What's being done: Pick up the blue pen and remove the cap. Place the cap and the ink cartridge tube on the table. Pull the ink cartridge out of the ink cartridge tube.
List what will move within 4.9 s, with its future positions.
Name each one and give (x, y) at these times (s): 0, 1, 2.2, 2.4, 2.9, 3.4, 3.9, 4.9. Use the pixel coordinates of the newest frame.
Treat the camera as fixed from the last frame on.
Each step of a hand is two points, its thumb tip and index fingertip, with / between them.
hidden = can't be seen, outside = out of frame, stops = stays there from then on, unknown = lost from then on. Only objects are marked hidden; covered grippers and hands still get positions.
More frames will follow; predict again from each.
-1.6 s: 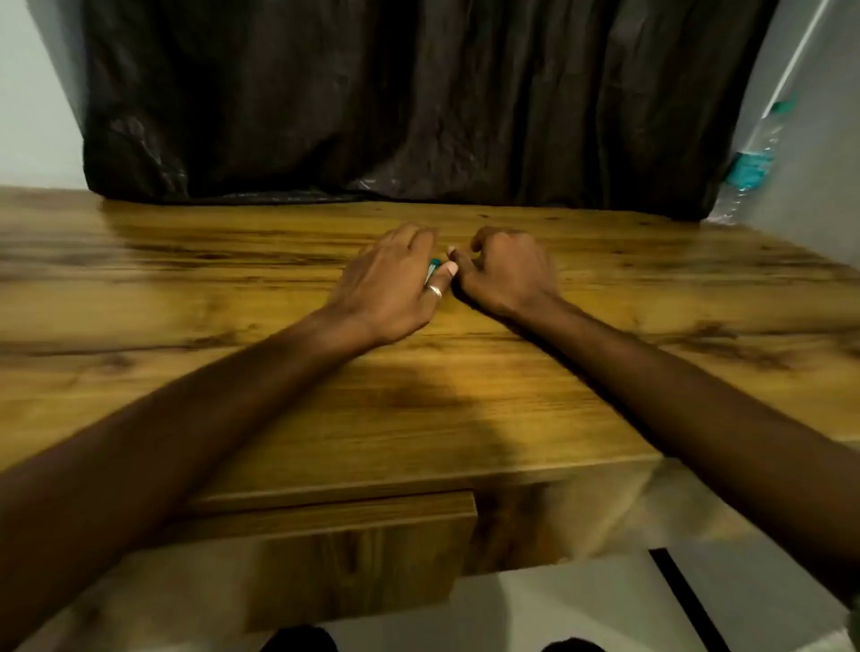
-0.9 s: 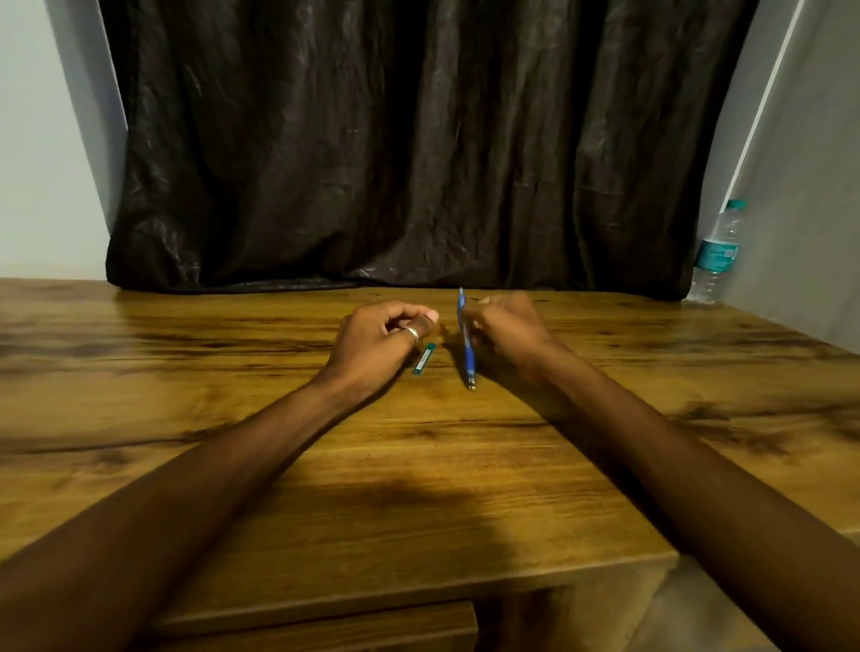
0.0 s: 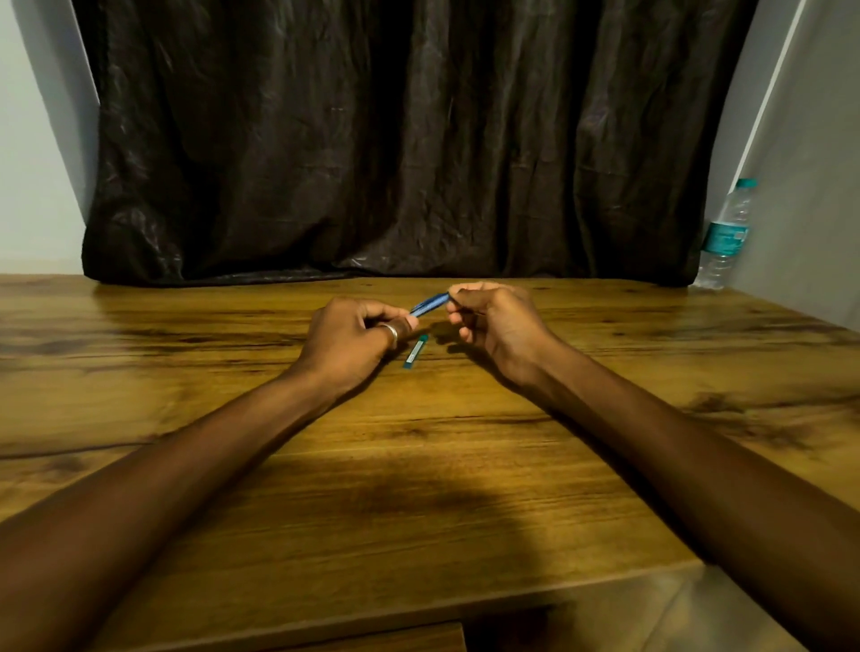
blue pen: (414, 312) (392, 308) (396, 317) (396, 318) (396, 318) (391, 306) (385, 279) (364, 302)
green refill tube with white label: (415, 351) (415, 351) (415, 351) (415, 351) (415, 351) (415, 351) (415, 351) (391, 319)
small green tube cap: (423, 337) (423, 337) (423, 337) (423, 337) (423, 337) (423, 337) (423, 337) (406, 311)
tiny white eraser plug: hidden (423, 286) hidden hidden (449, 352) stops
left hand: (411, 321)/(415, 314) (386, 315)/(391, 306) (394, 324)/(393, 315) (395, 325)/(392, 317) (395, 325)/(394, 316) (388, 316)/(393, 313) (396, 293)/(388, 291) (388, 321)/(386, 317)
right hand: (453, 295)/(446, 291) (454, 325)/(446, 327) (454, 345)/(451, 347) (455, 355)/(450, 360) (453, 346)/(443, 348) (455, 329)/(450, 336) (458, 316)/(455, 331) (425, 291)/(420, 291)

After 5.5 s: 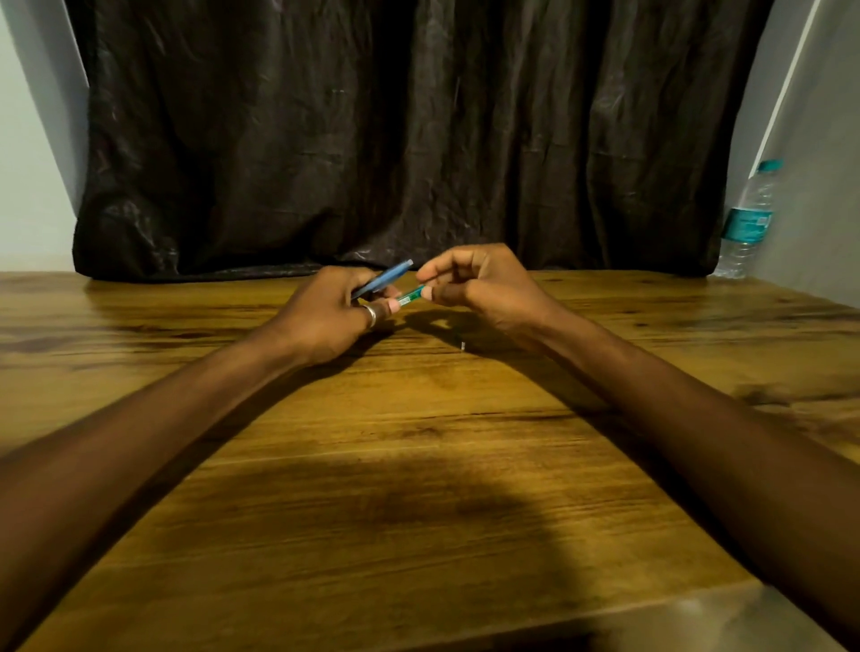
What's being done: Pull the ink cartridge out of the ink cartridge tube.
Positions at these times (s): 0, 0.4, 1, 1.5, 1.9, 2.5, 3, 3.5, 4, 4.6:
blue pen: (372, 285) (374, 286) (357, 285) (356, 284) (362, 284) (349, 261) (341, 250) (342, 252) (363, 287) (367, 307)
green refill tube with white label: (404, 300) (406, 301) (384, 301) (382, 299) (394, 301) (382, 280) (377, 273) (379, 277) (400, 298) (394, 330)
small green tube cap: (421, 289) (424, 290) (414, 331) stops
left hand: (398, 302)/(402, 296) (400, 304)/(402, 297) (380, 300)/(381, 297) (380, 297)/(378, 289) (391, 302)/(395, 298) (384, 278)/(387, 270) (380, 272)/(373, 245) (383, 273)/(375, 251) (396, 305)/(399, 304) (400, 324)/(386, 338)
right hand: (435, 299)/(426, 282) (438, 295)/(430, 278) (419, 329)/(403, 319) (431, 304)/(420, 290) (419, 287)/(413, 277) (417, 301)/(411, 289) (411, 308)/(403, 293) (415, 306)/(407, 294) (427, 291)/(424, 277) (474, 270)/(475, 257)

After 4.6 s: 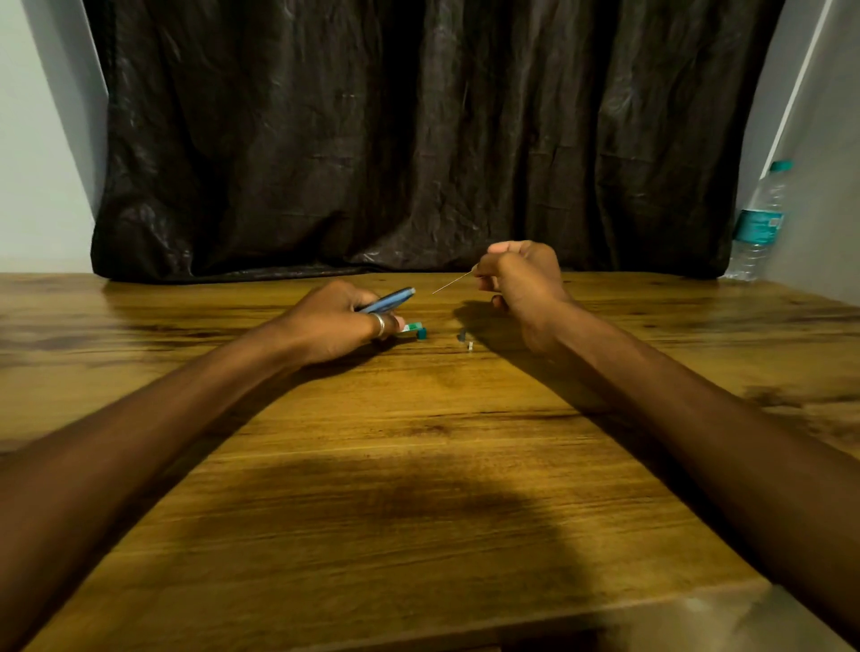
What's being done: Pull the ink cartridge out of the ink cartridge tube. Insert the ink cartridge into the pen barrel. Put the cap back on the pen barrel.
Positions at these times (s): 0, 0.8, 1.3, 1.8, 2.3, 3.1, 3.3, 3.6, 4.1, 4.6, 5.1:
blue pen: (375, 307) (381, 321) (394, 284) (395, 297) (403, 297) (405, 291) (405, 291) (404, 291) (376, 309) (377, 331) (373, 330)
green refill tube with white label: (402, 329) (400, 356) (396, 356) (396, 356) (396, 356) (396, 356) (396, 356) (396, 356) (396, 356) (404, 354) (405, 353)
thin refill stick: (453, 281) (451, 286) (449, 281) (437, 278) (436, 274) (422, 280) hidden hidden hidden hidden hidden
left hand: (408, 324)/(394, 338) (419, 338)/(404, 344) (396, 275)/(411, 281) (389, 290)/(414, 283) (397, 290)/(419, 286) (401, 290)/(416, 284) (401, 288)/(415, 283) (400, 287)/(414, 283) (413, 323)/(392, 333) (404, 359)/(396, 354) (400, 361)/(401, 347)
right hand: (480, 270)/(482, 257) (477, 274)/(479, 258) (477, 268)/(480, 247) (464, 262)/(471, 240) (460, 257)/(468, 235) (436, 278)/(442, 252) (426, 283)/(432, 261) (434, 282)/(437, 259) (446, 275)/(447, 256) (443, 285)/(438, 277) (439, 301)/(424, 294)

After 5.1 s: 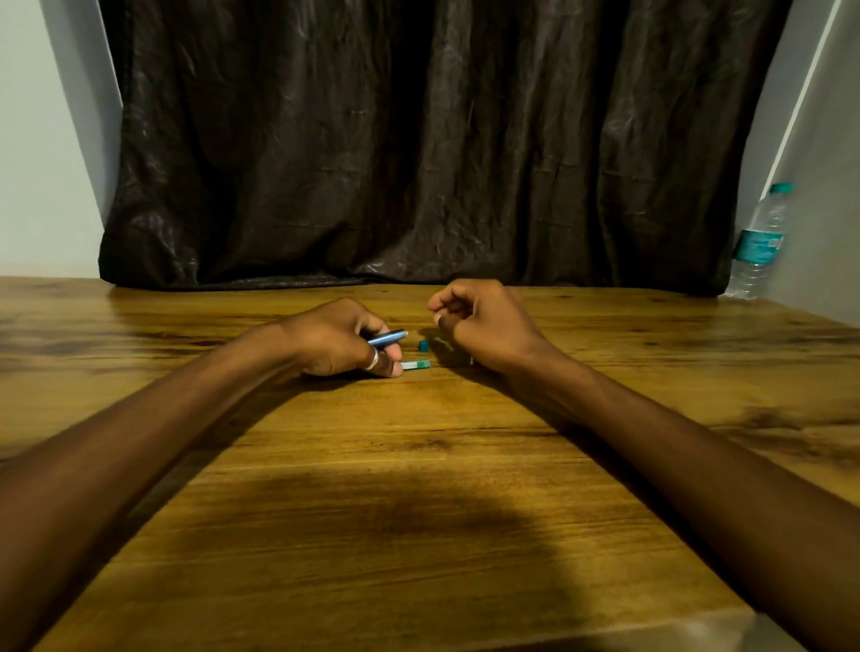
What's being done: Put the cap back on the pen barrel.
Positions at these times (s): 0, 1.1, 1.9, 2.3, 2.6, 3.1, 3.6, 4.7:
blue pen: (376, 341) (369, 307) (369, 309) (371, 309) (375, 310) (378, 332) (375, 323) (401, 299)
green refill tube with white label: (407, 366) (403, 315) (403, 320) (409, 317) (411, 319) (410, 344) (406, 353) (399, 354)
small green tube cap: (423, 345) (422, 303) (418, 312) (423, 311) (427, 311) (428, 338) (425, 349) (423, 349)
left hand: (402, 374)/(403, 360) (396, 325)/(399, 320) (396, 326)/(401, 321) (405, 325)/(405, 314) (406, 328)/(401, 320) (407, 346)/(396, 347) (405, 338)/(395, 334) (405, 300)/(407, 314)
right hand: (442, 315)/(427, 307) (429, 306)/(422, 295) (428, 318)/(421, 301) (432, 311)/(427, 298) (440, 308)/(431, 300) (455, 298)/(445, 299) (459, 305)/(447, 307) (454, 312)/(450, 294)

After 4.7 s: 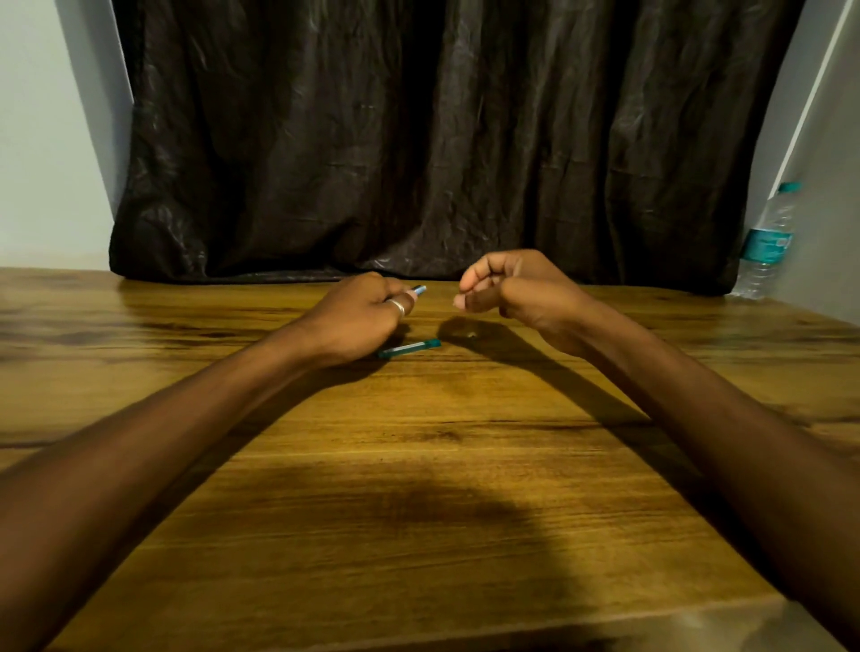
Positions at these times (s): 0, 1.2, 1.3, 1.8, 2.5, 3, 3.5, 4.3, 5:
blue pen: (411, 293) (433, 300) (434, 299) (436, 301) (434, 306) (433, 310) (424, 308) (429, 304) (432, 305)
small silvery pen cap: hidden hidden hidden hidden hidden hidden (467, 340) (446, 293) (446, 297)
left hand: (416, 293)/(417, 308) (432, 297)/(442, 305) (433, 295)/(442, 305) (433, 298)/(444, 306) (434, 306)/(442, 313) (431, 312)/(439, 319) (423, 307)/(432, 314) (427, 302)/(438, 305) (429, 304)/(438, 308)
right hand: (464, 306)/(460, 288) (449, 294)/(450, 274) (450, 294)/(449, 273) (452, 297)/(453, 274) (449, 304)/(452, 282) (456, 313)/(452, 293) (467, 330)/(468, 326) (455, 302)/(449, 289) (453, 305)/(446, 291)

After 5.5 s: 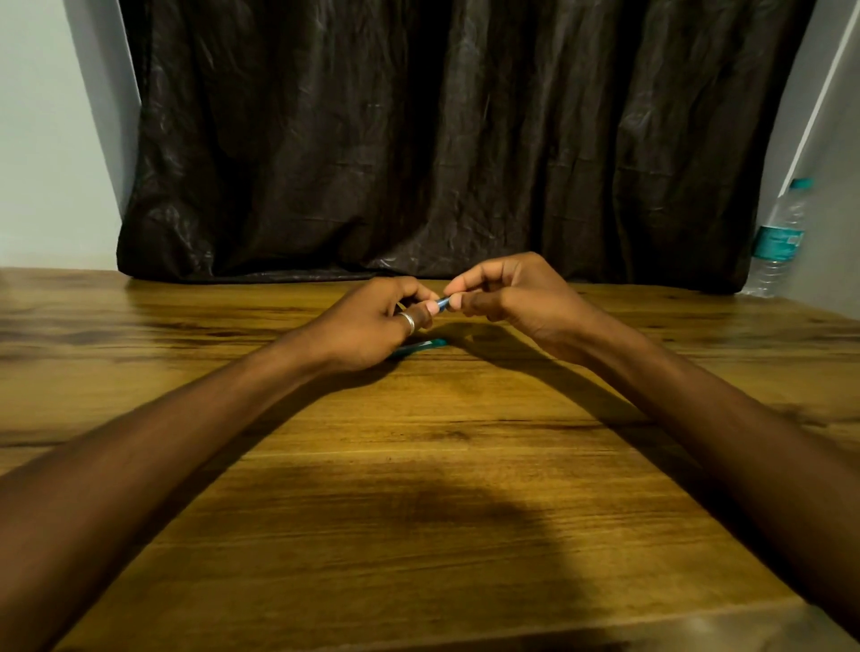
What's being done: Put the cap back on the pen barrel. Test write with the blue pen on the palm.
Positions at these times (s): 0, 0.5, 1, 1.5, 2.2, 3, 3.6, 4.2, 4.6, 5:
blue pen: (441, 305) (440, 297) (463, 291) (477, 280) (487, 285) stops
small silvery pen cap: (449, 297) (469, 269) (492, 236) (499, 222) (506, 223) stops
left hand: (436, 304)/(447, 309) (440, 297)/(447, 309) (455, 312)/(463, 319) (434, 261)/(476, 330) (440, 260)/(488, 343) (445, 262)/(490, 343) (445, 262)/(490, 343) (448, 264)/(491, 343) (450, 268)/(491, 345) (459, 275)/(493, 342)
right hand: (455, 307)/(448, 294) (452, 297)/(444, 292) (490, 227)/(465, 243) (495, 212)/(479, 233) (502, 218)/(485, 236) (503, 221)/(487, 234) (501, 221)/(482, 236) stops

